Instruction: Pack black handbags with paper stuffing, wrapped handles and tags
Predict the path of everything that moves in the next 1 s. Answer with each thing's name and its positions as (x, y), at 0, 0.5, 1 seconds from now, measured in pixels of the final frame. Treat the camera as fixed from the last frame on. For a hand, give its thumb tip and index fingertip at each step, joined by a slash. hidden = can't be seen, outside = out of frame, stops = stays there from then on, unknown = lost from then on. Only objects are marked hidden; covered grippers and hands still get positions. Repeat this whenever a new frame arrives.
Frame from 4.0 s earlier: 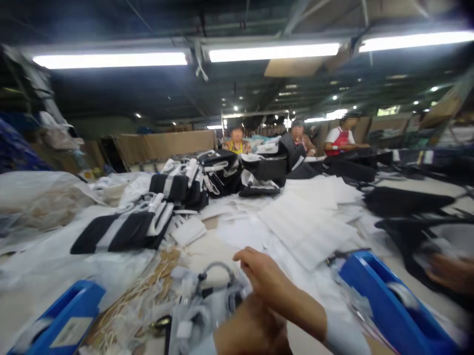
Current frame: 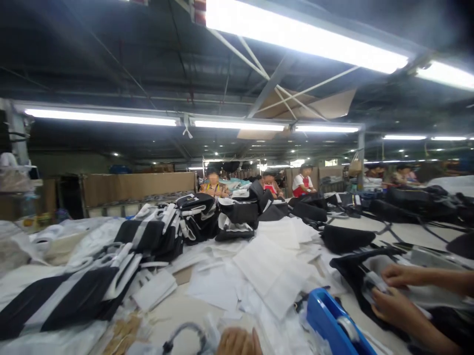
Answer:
black handbag with wrapped handles: hidden (179, 351) outside

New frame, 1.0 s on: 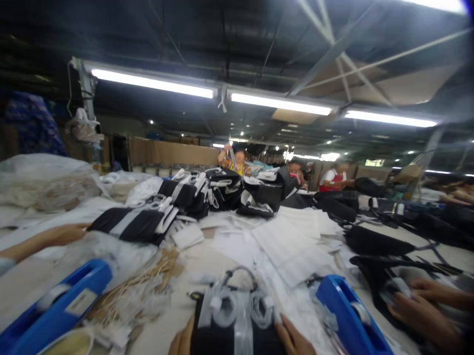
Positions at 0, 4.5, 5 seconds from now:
white paper strip: hidden (214, 226) (202, 234)
left hand: (208, 349)/(203, 305) (223, 223)/(221, 220) unknown

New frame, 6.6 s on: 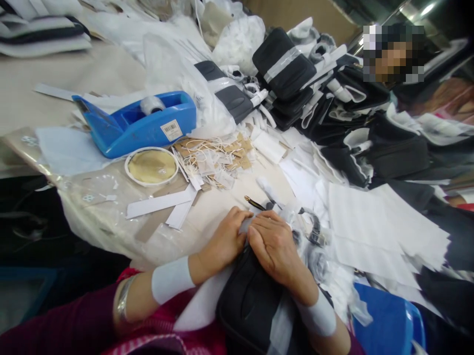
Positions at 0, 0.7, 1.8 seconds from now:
black handbag with wrapped handles: (263, 301) (256, 294) (268, 292)
white paper strip: (211, 291) (219, 268) (244, 235)
left hand: (245, 234)/(258, 222) (221, 283)/(238, 279) (234, 273)/(238, 267)
right hand: (248, 231)/(249, 248) (244, 230)/(247, 247) (243, 243)/(256, 254)

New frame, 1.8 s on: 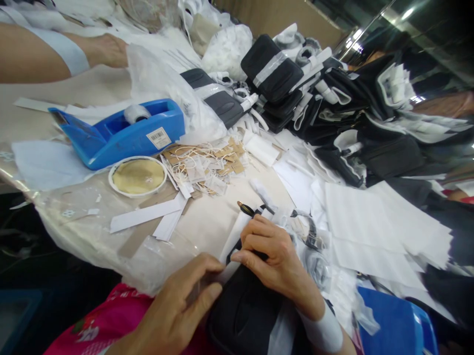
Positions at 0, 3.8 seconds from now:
black handbag with wrapped handles: (259, 306) (211, 62)
right hand: (233, 252)/(248, 263) (233, 103)/(241, 106)

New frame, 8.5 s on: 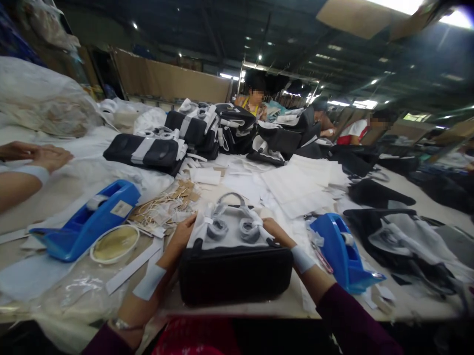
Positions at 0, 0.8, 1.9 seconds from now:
left hand: (203, 220)/(203, 216) (208, 271)/(187, 242) (205, 269)/(196, 250)
right hand: (260, 217)/(262, 220) (220, 248)/(215, 250) (211, 273)/(212, 254)

